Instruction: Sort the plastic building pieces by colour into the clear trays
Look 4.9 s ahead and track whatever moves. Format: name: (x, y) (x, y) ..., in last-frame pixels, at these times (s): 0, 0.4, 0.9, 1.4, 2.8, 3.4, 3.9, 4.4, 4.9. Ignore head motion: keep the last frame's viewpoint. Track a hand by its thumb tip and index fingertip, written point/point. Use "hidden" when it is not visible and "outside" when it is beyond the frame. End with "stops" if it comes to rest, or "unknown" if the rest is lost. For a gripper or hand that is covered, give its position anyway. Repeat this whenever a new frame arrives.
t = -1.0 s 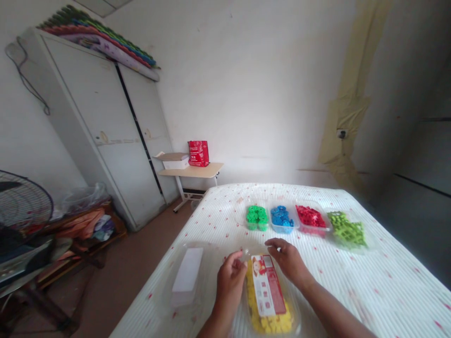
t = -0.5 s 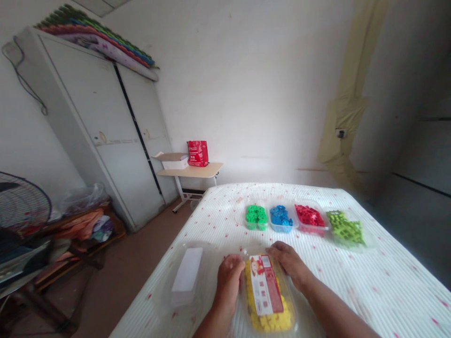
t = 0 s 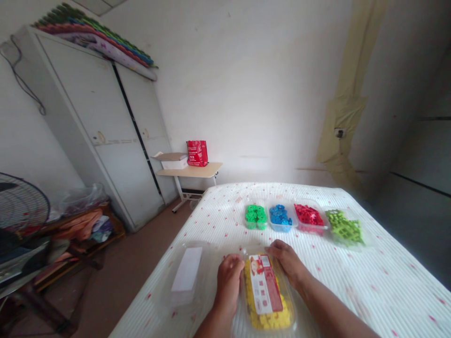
left hand: (244, 262)/(243, 263) (244, 262)/(243, 262) (244, 261)/(242, 262) (244, 264)/(241, 276) (257, 325)/(247, 335) (255, 321)/(246, 330) (249, 310)/(243, 319) (245, 308)/(243, 300) (247, 305)/(244, 287)
right hand: (266, 249)/(273, 252) (267, 250)/(274, 252) (272, 254)/(279, 265) (281, 276)/(285, 283) (295, 321)/(299, 320) (294, 323)/(299, 320) (294, 322)/(297, 319) (292, 318)/(293, 304) (294, 318)/(295, 305)

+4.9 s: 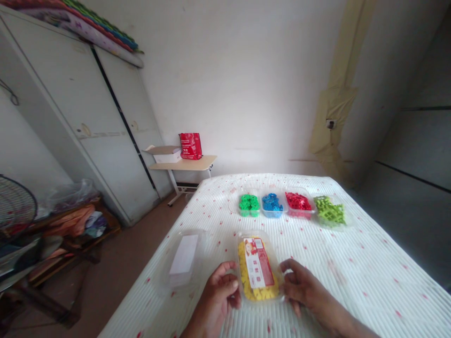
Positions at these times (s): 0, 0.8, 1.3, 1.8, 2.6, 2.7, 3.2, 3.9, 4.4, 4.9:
lidded tray of yellow pieces: (259, 268) (335, 285) (443, 322) (391, 280) stops
tray of green pieces: (249, 205) (249, 205) (249, 205) (249, 205) (248, 207) (248, 210) (248, 249) (248, 254) stops
clear lid with red and white label: (184, 257) (184, 257) (184, 257) (184, 257) (184, 257) (184, 257) (184, 254) (183, 250) (170, 238) (241, 240)
left hand: (239, 280)/(237, 266) (299, 286)/(289, 266) (295, 281)/(291, 276) (235, 256)/(237, 253) (189, 276)/(185, 252) (188, 275)/(186, 252) (185, 270)/(184, 252) (174, 267)/(177, 251) (156, 262)/(160, 246) (223, 251)/(223, 251)
right hand: (281, 287)/(282, 278) (361, 288)/(377, 304) outside (376, 272)/(369, 256) (253, 215)/(256, 211) (253, 219)/(256, 218) (264, 270)/(262, 275) (268, 283)/(263, 278) (269, 284)/(262, 269) (261, 236)/(258, 224)

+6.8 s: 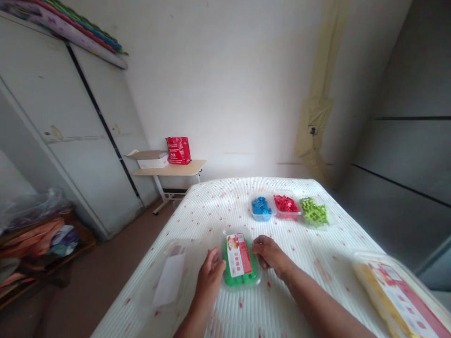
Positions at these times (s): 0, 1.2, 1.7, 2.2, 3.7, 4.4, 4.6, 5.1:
tray of green pieces: (240, 262) (247, 263) (246, 260) (246, 260) (277, 266) (283, 269) stops
clear lid with red and white label: (239, 254) (245, 255) (245, 253) (245, 254) (277, 259) (283, 262) stops
tray of blue pieces: (261, 207) (261, 207) (261, 207) (261, 207) (261, 207) (261, 207) (260, 203) (243, 202)
tray of red pieces: (286, 206) (286, 206) (286, 206) (286, 206) (286, 206) (286, 206) (286, 206) (264, 203)
tray of lime pieces: (314, 211) (314, 211) (314, 211) (314, 211) (314, 210) (312, 210) (311, 210) (286, 204)
left hand: (224, 260)/(221, 249) (229, 256)/(226, 266) (227, 254)/(224, 262) (232, 256)/(227, 260) (260, 258)/(254, 263) (257, 220)/(261, 210) (270, 216)/(277, 209) (254, 210)/(255, 211)
right hand: (252, 248)/(252, 245) (257, 246)/(261, 252) (267, 235)/(271, 235) (318, 228)/(317, 227) (328, 220)/(329, 208) (328, 220)/(328, 207) (328, 220)/(327, 206) (299, 214)/(300, 202)

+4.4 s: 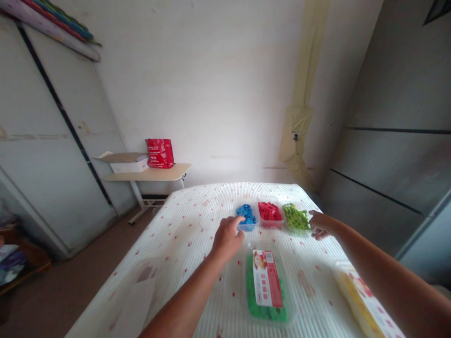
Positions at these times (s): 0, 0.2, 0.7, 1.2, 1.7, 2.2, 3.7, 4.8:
tray of green pieces: (267, 286) (267, 286) (267, 286) (267, 286) (267, 286) (267, 286) (313, 235) hidden
clear lid with red and white label: (267, 278) (267, 278) (267, 278) (267, 278) (267, 278) (267, 278) (315, 229) hidden
tray of blue pieces: (246, 216) (244, 211) (227, 210) (199, 214) (193, 219) stops
tray of red pieces: (270, 213) (270, 213) (249, 212) (219, 213) stops
tray of lime pieces: (296, 218) (294, 218) (271, 212) (242, 213) stops
left hand: (239, 232)/(245, 220) (254, 227)/(261, 218) (237, 220)/(239, 221) (204, 224)/(208, 225) (202, 226)/(209, 223) (207, 227)/(212, 219) (302, 258)/(298, 234) (310, 269)/(304, 241)
right hand: (310, 227)/(311, 213) (311, 227)/(310, 212) (283, 222)/(284, 209) (249, 219)/(253, 210) (265, 225)/(263, 219) (275, 245)/(273, 243) (321, 218)/(314, 215) unknown

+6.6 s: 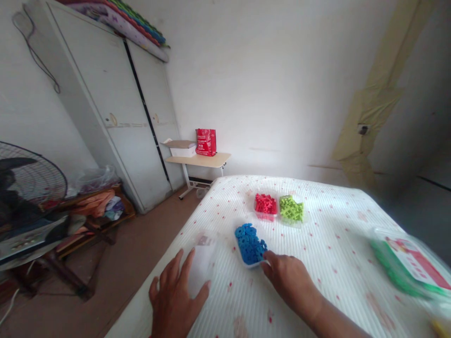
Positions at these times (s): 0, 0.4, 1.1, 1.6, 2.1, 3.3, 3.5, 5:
tray of blue pieces: (251, 244) (284, 280) (309, 295) (309, 295) (304, 291) (303, 293) (305, 292) (374, 202)
plain clear lid: (199, 260) (220, 255) (260, 266) (292, 280) (293, 281) (294, 283) (296, 282) (374, 196)
left hand: (198, 280)/(192, 253) (217, 273)/(217, 243) (244, 264)/(270, 261) (270, 271)/(265, 256) (272, 275)/(269, 271) (280, 276)/(273, 278) (287, 278)/(284, 271) (311, 257)/(305, 248)
right hand: (267, 263)/(267, 264) (295, 316)/(294, 323) (295, 244)/(289, 225) (309, 249)/(301, 238) (308, 252)/(305, 255) (311, 268)/(315, 277) (315, 280)/(313, 277) (392, 203)/(395, 203)

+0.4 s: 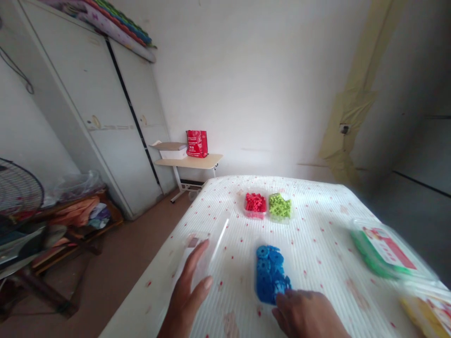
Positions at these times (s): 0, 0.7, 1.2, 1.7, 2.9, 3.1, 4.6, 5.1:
tray of blue pieces: (272, 274) (291, 285) (291, 285) (287, 282) (287, 284) (289, 283) (351, 196) (350, 202)
plain clear lid: (210, 255) (249, 262) (281, 275) (281, 275) (282, 277) (283, 276) (352, 191) (351, 197)
left hand: (205, 272)/(206, 244) (230, 260)/(256, 256) (258, 267)/(255, 253) (260, 271)/(258, 268) (267, 271)/(261, 274) (273, 271)/(271, 266) (296, 251)/(292, 243) (295, 253)/(292, 246)
right hand: (281, 307)/(281, 315) (279, 239)/(275, 221) (294, 243)/(288, 233) (294, 246)/(292, 249) (296, 261)/(300, 269) (299, 272)/(298, 269) (367, 196)/(370, 196) unknown

